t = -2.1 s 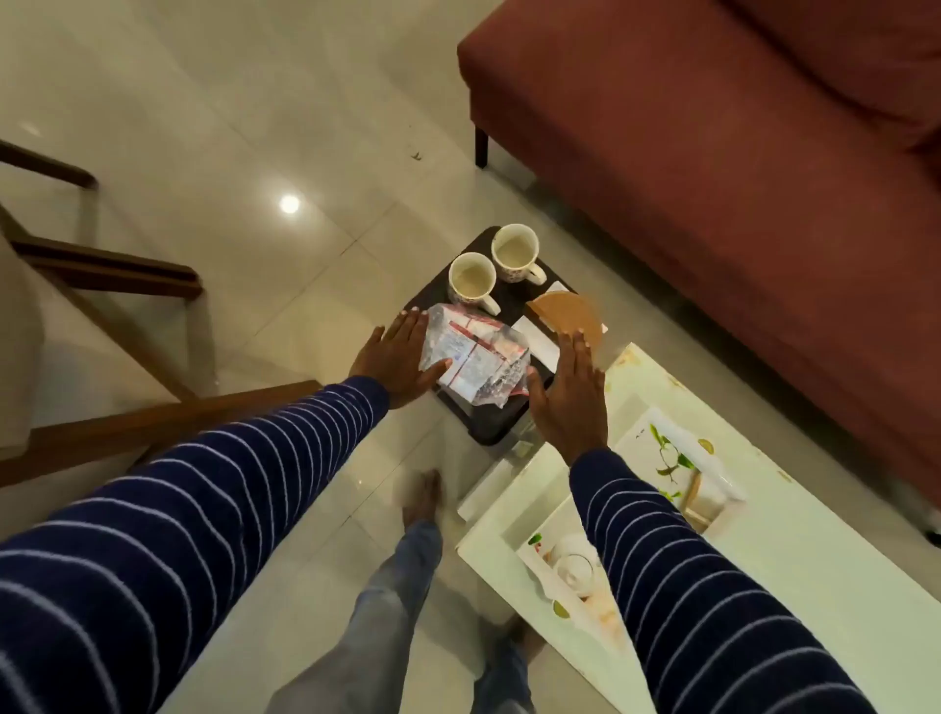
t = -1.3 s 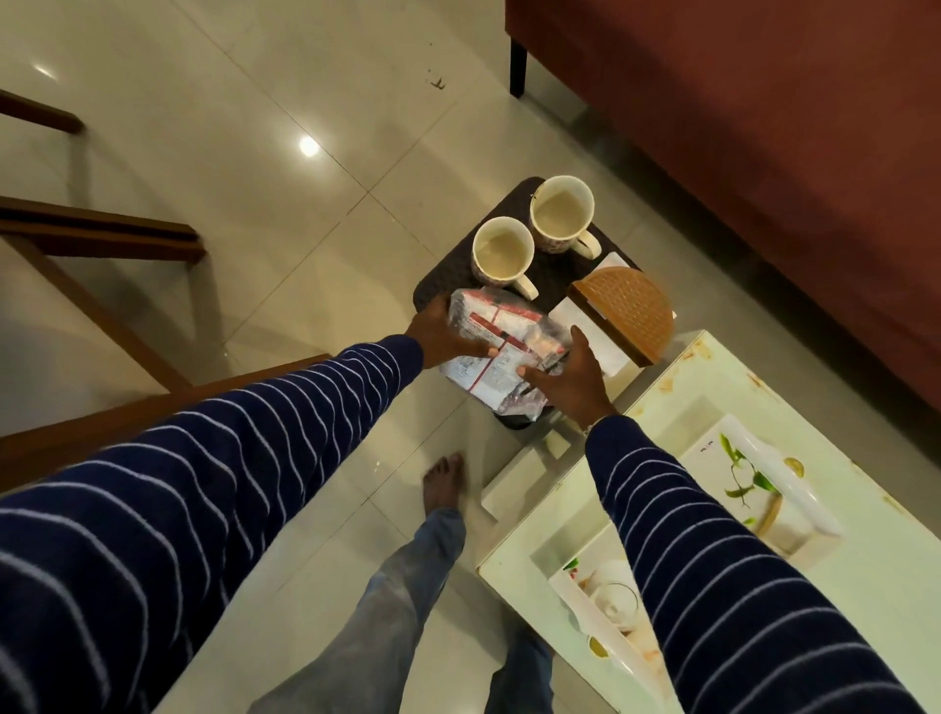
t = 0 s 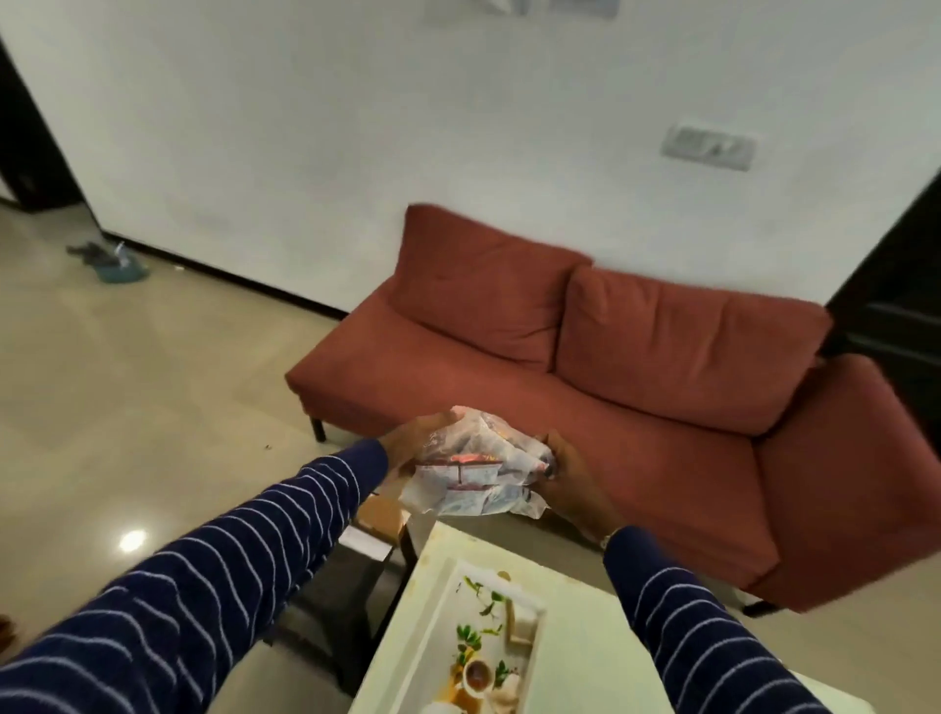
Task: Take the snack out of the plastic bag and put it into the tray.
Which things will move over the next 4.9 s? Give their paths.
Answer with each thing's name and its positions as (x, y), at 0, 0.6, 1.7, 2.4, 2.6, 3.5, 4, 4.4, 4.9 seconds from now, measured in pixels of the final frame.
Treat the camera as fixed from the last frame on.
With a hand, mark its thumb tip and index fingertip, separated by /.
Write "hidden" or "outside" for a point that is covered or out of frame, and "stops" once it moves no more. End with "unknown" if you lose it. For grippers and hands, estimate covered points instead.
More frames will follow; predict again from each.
clear zip bag with red seal: (478, 465) (733, 366) (728, 410) (836, 476) (846, 482) (830, 430) (922, 489) (916, 536) (932, 538)
left hand: (468, 413)/(468, 436) (682, 285)/(667, 329) (717, 210)/(727, 256) (853, 169)/(846, 259) (887, 152)/(879, 237) (911, 119)/(905, 198) (907, 195)/(866, 258) (934, 287)/(821, 283) (931, 332)/(876, 359)
right hand: (529, 484)/(541, 467) (836, 385)/(826, 326) (878, 290)/outside (875, 203)/(846, 190) (917, 206)/(887, 195) outside outside/(934, 325) (924, 333)/(902, 332) outside/(897, 350)

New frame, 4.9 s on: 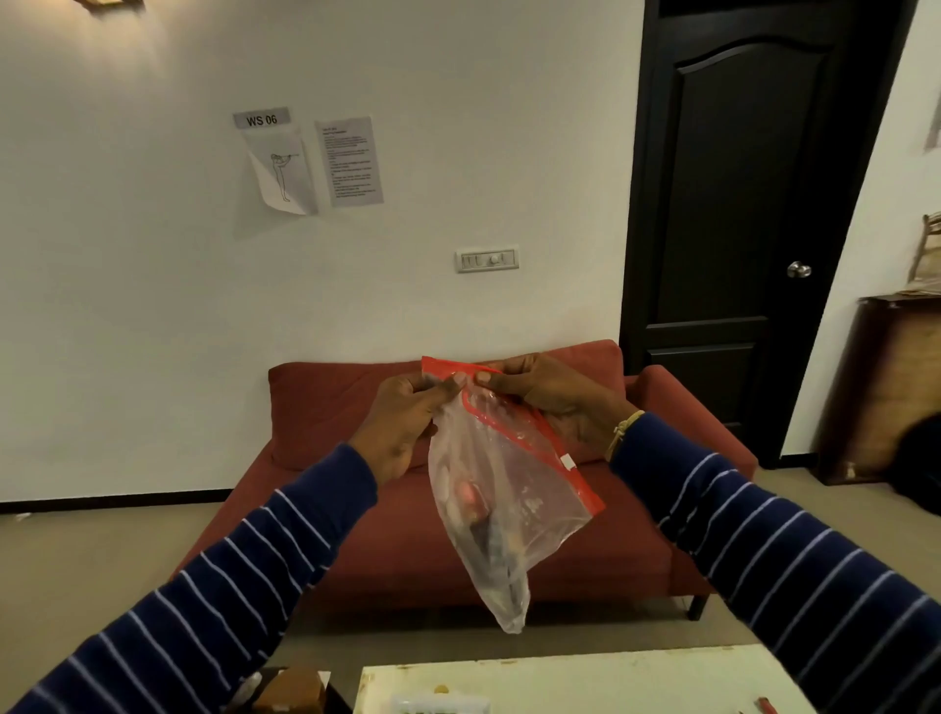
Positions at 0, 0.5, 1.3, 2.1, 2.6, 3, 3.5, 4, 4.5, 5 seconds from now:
clear zip bag with red seal: (503, 483) (510, 496) (505, 519) (491, 561) (456, 593) (451, 603) (482, 602) (415, 617) outside outside
red and yellow Aloo Bhujia snack packet: hidden hidden hidden hidden (481, 521) (441, 474) (396, 502) (415, 502) (434, 588) (420, 705)
left hand: (464, 377)/(461, 397) (462, 388)/(448, 390) (451, 431)/(467, 388) (467, 482)/(477, 422) (425, 533)/(431, 503) (393, 485)/(437, 517) (382, 483)/(423, 482) (402, 540)/(412, 538) outside outside
right hand: (477, 377)/(471, 388) (478, 376)/(476, 376) (492, 428)/(483, 424) unknown

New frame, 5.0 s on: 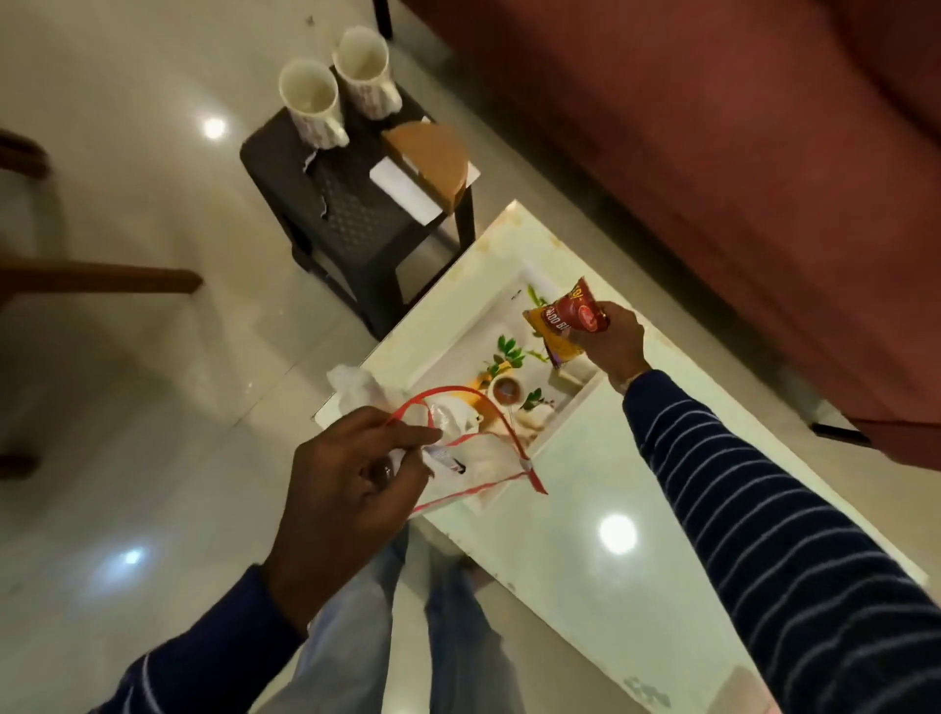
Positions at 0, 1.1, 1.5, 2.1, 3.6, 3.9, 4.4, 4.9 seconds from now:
clear zip bag with red seal: (448, 446) (517, 461) (519, 443) (494, 434) (504, 443) (484, 447) (478, 424) (462, 499)
red and yellow Aloo Bhujia snack packet: (566, 321) (546, 313) stops
salted peanuts packet: hidden hidden (491, 451) (605, 432) (569, 369) stops
red and yellow Aloo Bhujia snack packet: hidden hidden hidden (484, 454) hidden hidden hidden (567, 363)
left hand: (422, 460)/(431, 431) (517, 532)/(548, 457) (493, 484)/(492, 409) (452, 462)/(461, 405) (479, 479)/(503, 421) (487, 497)/(497, 437) (450, 461)/(453, 395) (406, 508)/(450, 472)

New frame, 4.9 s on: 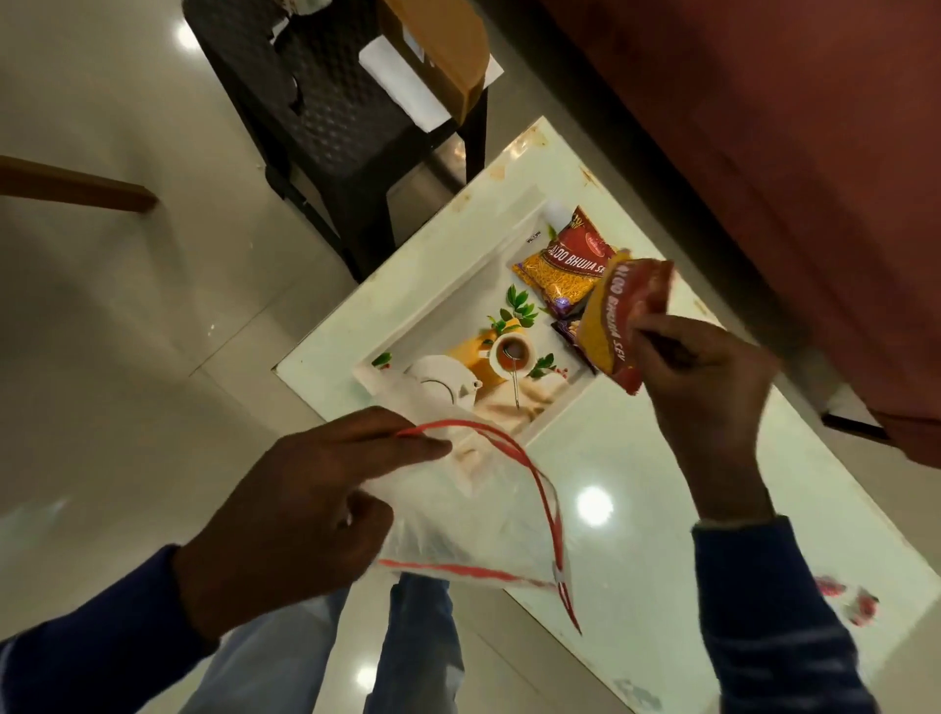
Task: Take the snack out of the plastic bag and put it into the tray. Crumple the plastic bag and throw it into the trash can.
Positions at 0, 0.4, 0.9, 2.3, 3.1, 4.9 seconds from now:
clear zip bag with red seal: (463, 498) (486, 529) (500, 439) hidden hidden hidden
red and yellow Aloo Bhujia snack packet: (622, 317) (561, 323) stops
left hand: (382, 505)/(449, 458) (401, 551)/(463, 496) (489, 534)/(514, 432) unknown
right hand: (625, 333)/(628, 314) (582, 315)/(583, 309) (512, 604)/(561, 363) unknown

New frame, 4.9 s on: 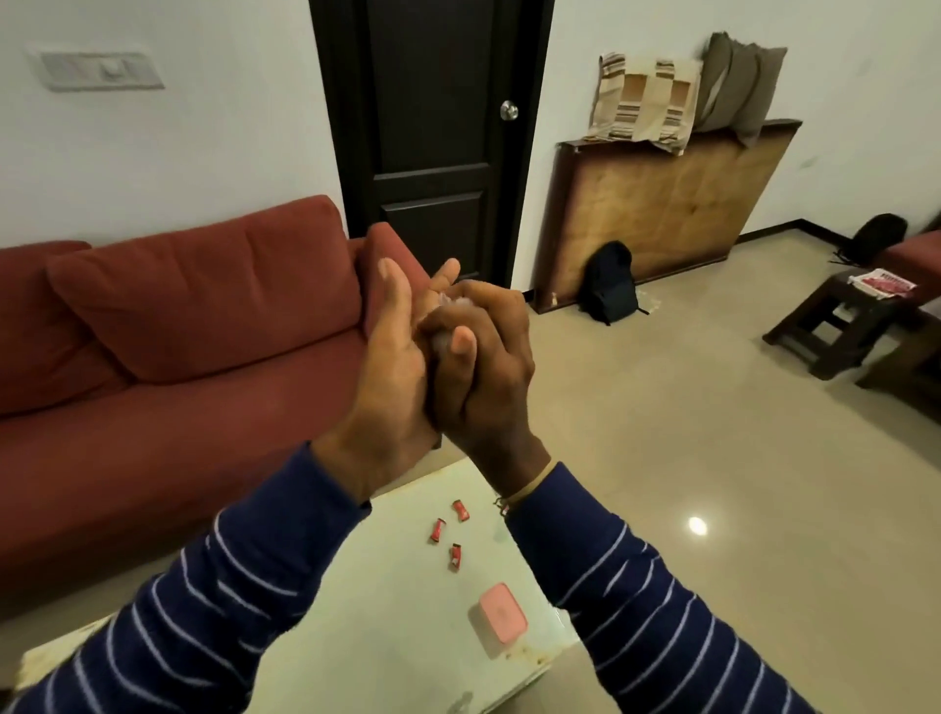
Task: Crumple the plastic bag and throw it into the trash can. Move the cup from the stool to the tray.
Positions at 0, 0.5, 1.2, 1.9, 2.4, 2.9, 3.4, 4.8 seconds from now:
clear zip bag with red seal: hidden (549, 387) (553, 494) (522, 521) (522, 521) hidden hidden hidden

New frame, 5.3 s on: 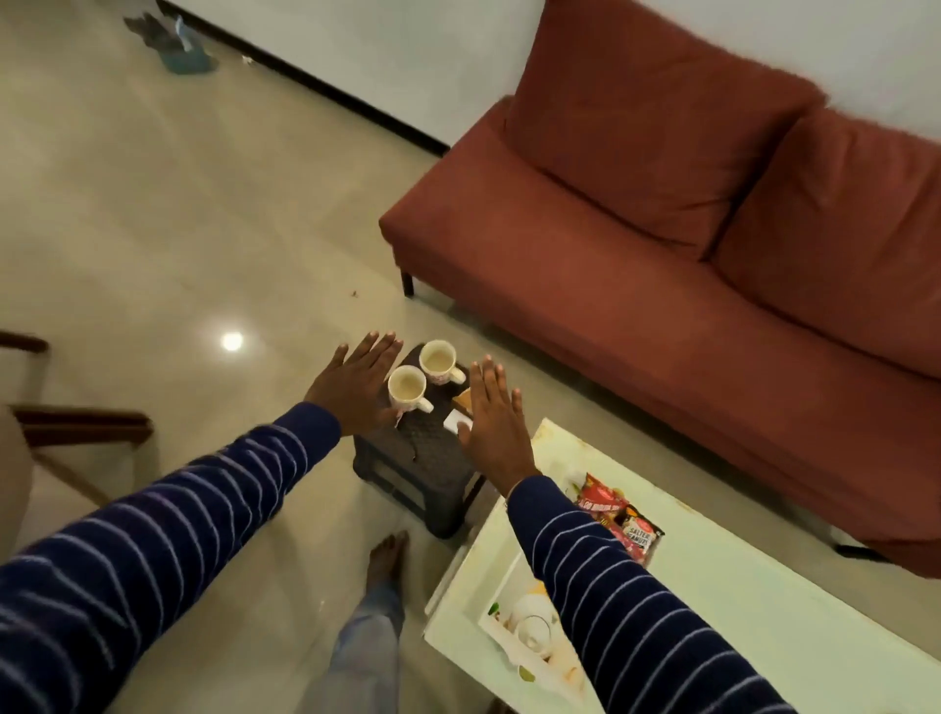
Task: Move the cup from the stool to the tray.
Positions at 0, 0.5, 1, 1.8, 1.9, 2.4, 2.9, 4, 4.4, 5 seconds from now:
white mug with red pattern: (407, 389) (407, 389) (406, 385) (552, 597) (565, 631) (575, 663) (562, 656) stops
white mug with red pattern: (438, 361) (438, 361) (438, 361) (438, 361) (438, 361) (438, 361) (438, 361) (439, 362) (441, 379) (527, 596)
left hand: (401, 404)/(394, 336) (392, 416)/(398, 369) (414, 402)/(407, 365) (565, 638)/(553, 576) (578, 672)/(566, 606) (594, 703)/(579, 638) (561, 656)/(543, 589) (443, 381)/(431, 344) (451, 405)/(433, 365) (533, 625)/(524, 565)
right hand: (463, 418)/(477, 361) (423, 409)/(428, 406) (423, 398)/(421, 405) (583, 627)/(579, 626) (595, 659)/(591, 654) (605, 689)/(599, 685) (597, 694)/(623, 641) (455, 376)/(454, 373) (469, 402)/(465, 394) (556, 623)/(551, 613)

